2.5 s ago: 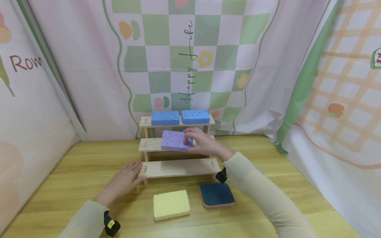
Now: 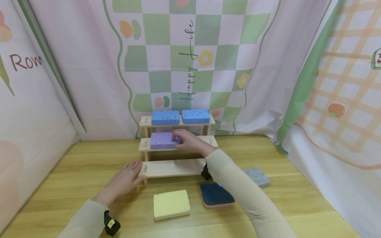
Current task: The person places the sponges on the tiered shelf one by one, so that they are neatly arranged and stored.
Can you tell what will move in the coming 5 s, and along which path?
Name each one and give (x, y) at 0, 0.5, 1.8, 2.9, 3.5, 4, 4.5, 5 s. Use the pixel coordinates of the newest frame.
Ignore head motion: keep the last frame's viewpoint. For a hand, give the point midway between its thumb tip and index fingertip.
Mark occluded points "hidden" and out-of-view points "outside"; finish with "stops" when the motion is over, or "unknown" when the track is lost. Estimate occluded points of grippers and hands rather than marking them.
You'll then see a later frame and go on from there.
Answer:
right hand: (182, 144) (183, 144) (212, 151) (236, 157) (249, 165) (256, 173) (261, 178) (261, 180)

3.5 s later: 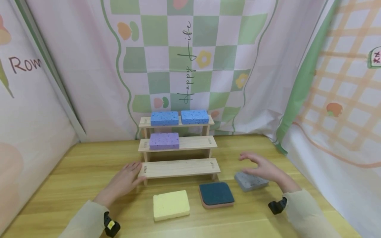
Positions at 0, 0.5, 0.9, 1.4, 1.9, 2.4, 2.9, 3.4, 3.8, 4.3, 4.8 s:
gray sponge: (251, 180) (251, 180) (251, 180) (252, 180) (252, 180) (250, 178) (251, 171) (251, 153) (240, 142) (223, 139) (211, 138)
right hand: (248, 165) (255, 172) (260, 177) (261, 179) (261, 179) (261, 178) (263, 172) (263, 155) (252, 143) (236, 140) (224, 138)

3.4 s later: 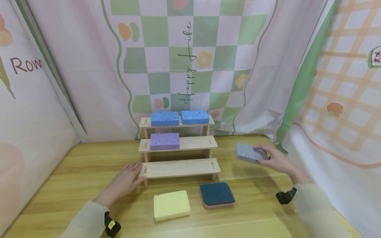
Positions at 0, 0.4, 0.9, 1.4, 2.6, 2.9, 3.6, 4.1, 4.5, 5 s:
gray sponge: (251, 153) (240, 142) (224, 139) (211, 138) (198, 140) stops
right hand: (263, 155) (253, 143) (237, 141) (224, 138) (209, 140) (208, 140) (207, 139) (208, 139) (211, 139) (218, 142)

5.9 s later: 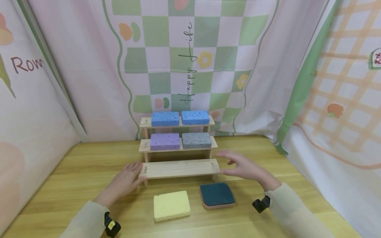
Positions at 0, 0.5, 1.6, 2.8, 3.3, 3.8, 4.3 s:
dark green and pink scouring sponge: (217, 196) (217, 196) (217, 196) (215, 198) (208, 189) (196, 182) (187, 177)
right hand: (226, 163) (225, 178) (229, 198) (227, 199) (220, 191) (209, 184) (199, 179)

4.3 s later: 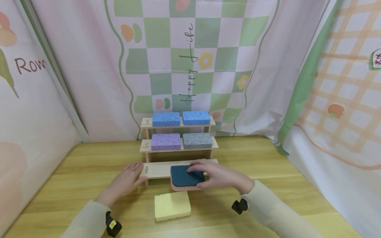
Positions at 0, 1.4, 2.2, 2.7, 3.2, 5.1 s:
dark green and pink scouring sponge: (188, 177) (169, 170) (166, 166) stops
right hand: (199, 179) (179, 172) (177, 168) (177, 168) (179, 167) (186, 201)

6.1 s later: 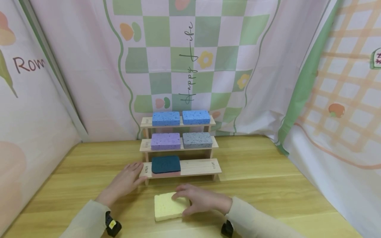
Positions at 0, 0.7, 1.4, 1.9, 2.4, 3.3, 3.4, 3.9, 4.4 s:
yellow sponge: (172, 206) (174, 207) (182, 199) (188, 187) (194, 175) (201, 166) stops
right hand: (185, 207) (187, 208) (196, 198) (203, 187) (208, 176) (214, 167) stops

